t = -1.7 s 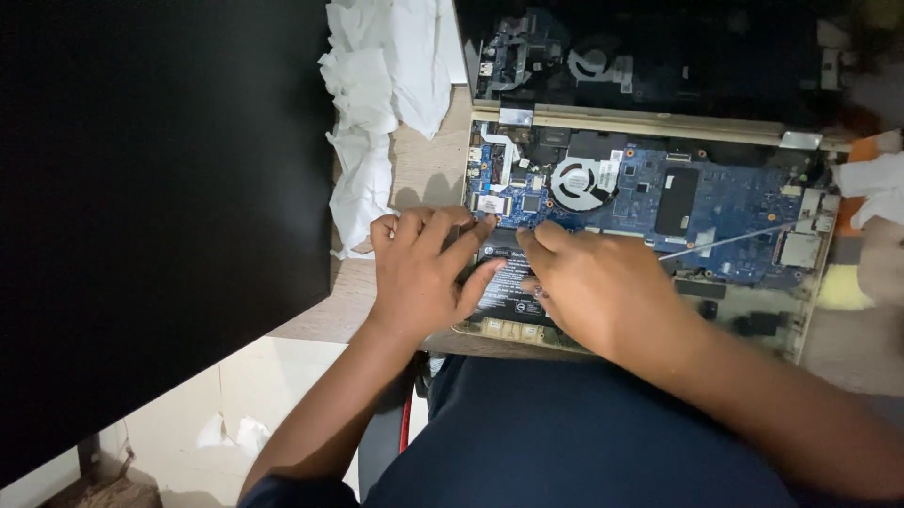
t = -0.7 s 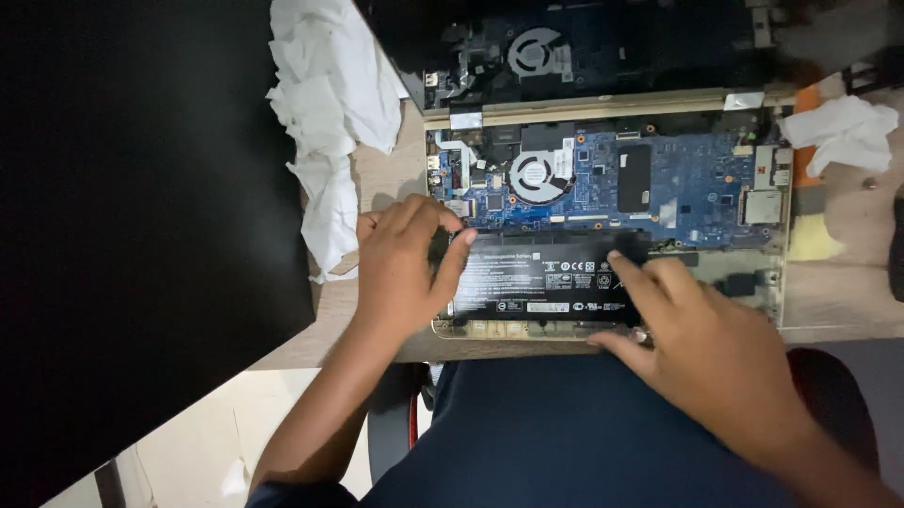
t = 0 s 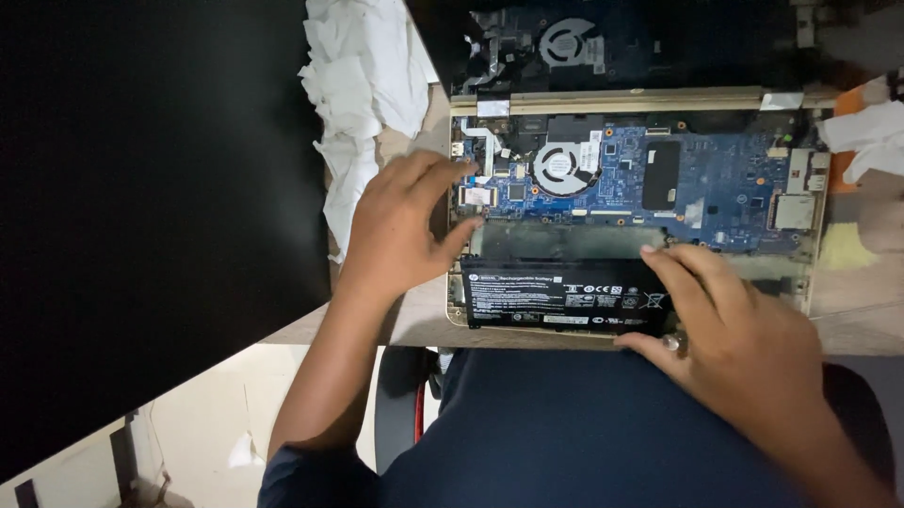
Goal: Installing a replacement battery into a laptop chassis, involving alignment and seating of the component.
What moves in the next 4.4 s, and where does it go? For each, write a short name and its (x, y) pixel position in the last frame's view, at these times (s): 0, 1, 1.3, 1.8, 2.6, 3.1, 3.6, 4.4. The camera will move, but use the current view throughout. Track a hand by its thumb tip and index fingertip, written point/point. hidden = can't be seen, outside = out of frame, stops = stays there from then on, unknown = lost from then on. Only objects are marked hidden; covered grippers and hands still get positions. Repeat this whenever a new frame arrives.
black laptop battery: (565, 296) (565, 299) (566, 299) (564, 296) (564, 291) (568, 279) stops
thin screwdriver with dark red handle: (675, 344) (676, 342) (676, 342) (670, 344) (672, 325) (672, 313) (673, 309) (680, 310)
left hand: (478, 217)/(471, 169) (488, 219)/(483, 165) (488, 218)/(485, 164) (491, 222)/(518, 192) (454, 226)/(523, 189) (467, 207)/(489, 200) (488, 302)/(468, 249) (494, 317)/(472, 259)
right hand: (622, 349)/(652, 252) (618, 345)/(648, 255) (617, 344)/(649, 255) (617, 349)/(644, 252) (618, 345)/(638, 250) (621, 348)/(639, 242) (617, 340)/(635, 247) (620, 333)/(636, 255)

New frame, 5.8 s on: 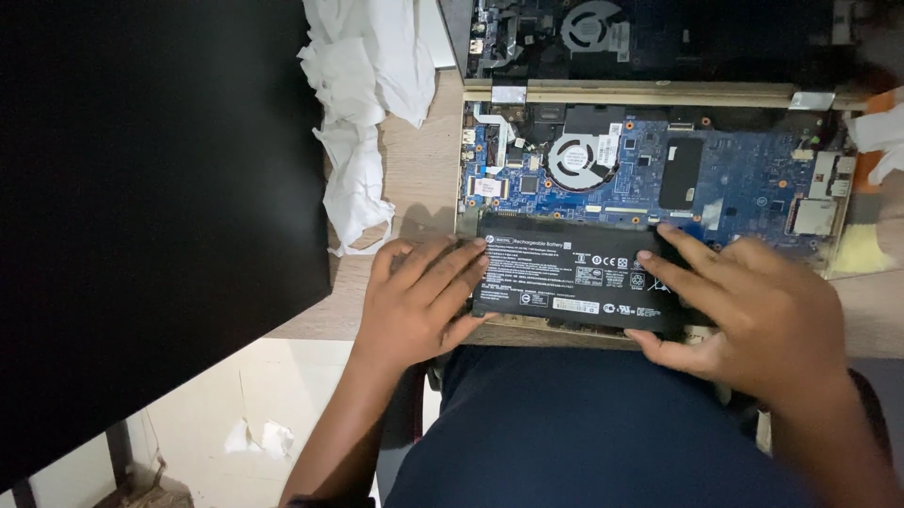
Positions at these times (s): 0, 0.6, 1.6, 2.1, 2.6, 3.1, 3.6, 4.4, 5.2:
thin screwdriver with dark red handle: hidden (679, 291) (678, 299) (695, 294) (714, 288) (735, 282) (729, 291) hidden hidden
left hand: (498, 305)/(484, 258) (497, 318)/(483, 257) (490, 308)/(484, 255) (495, 310)/(487, 259) (492, 307)/(485, 250) (492, 312)/(482, 256) (471, 305)/(474, 244) (502, 309)/(478, 225) (502, 310)/(477, 221)
right hand: (632, 333)/(651, 257) (634, 336)/(652, 245) (627, 330)/(652, 266) (630, 327)/(645, 263) (627, 330)/(644, 260) (556, 322)/(579, 244) (547, 322)/(581, 237) (644, 346)/(689, 265) (641, 335)/(674, 265)

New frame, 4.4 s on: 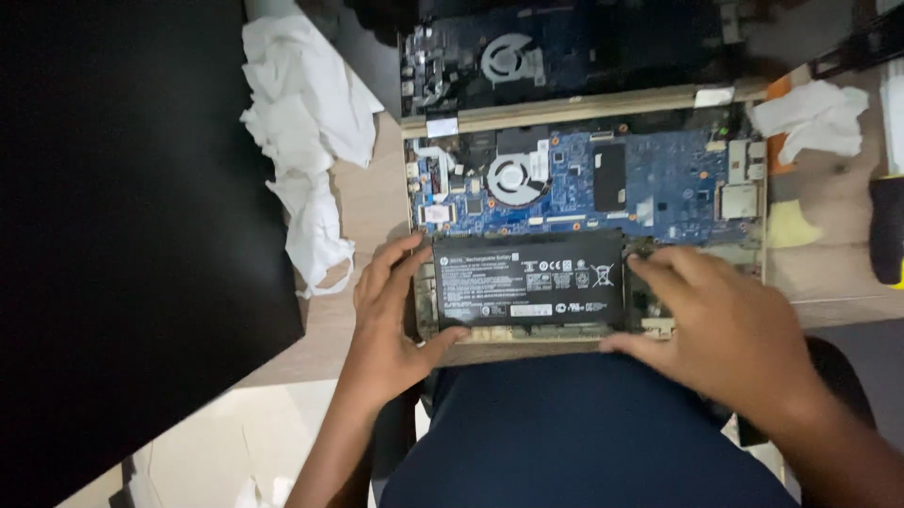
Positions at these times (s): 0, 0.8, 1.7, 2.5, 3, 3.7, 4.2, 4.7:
thin screwdriver with dark red handle: hidden hidden (732, 318) (746, 322) (743, 318) (726, 308) (716, 303) (711, 294)
left hand: (466, 328)/(431, 251) (468, 329)/(430, 247) (465, 339)/(426, 258) (458, 333)/(431, 286) (444, 343)/(431, 285) (451, 339)/(433, 286) (457, 333)/(434, 289) (461, 313)/(427, 271)
right hand: (610, 345)/(639, 262) (605, 334)/(624, 263) (637, 289)/(634, 246) (651, 279)/(629, 245) (637, 282)/(626, 246) (643, 263)/(633, 237) (640, 259)/(643, 247) (631, 265)/(631, 242)

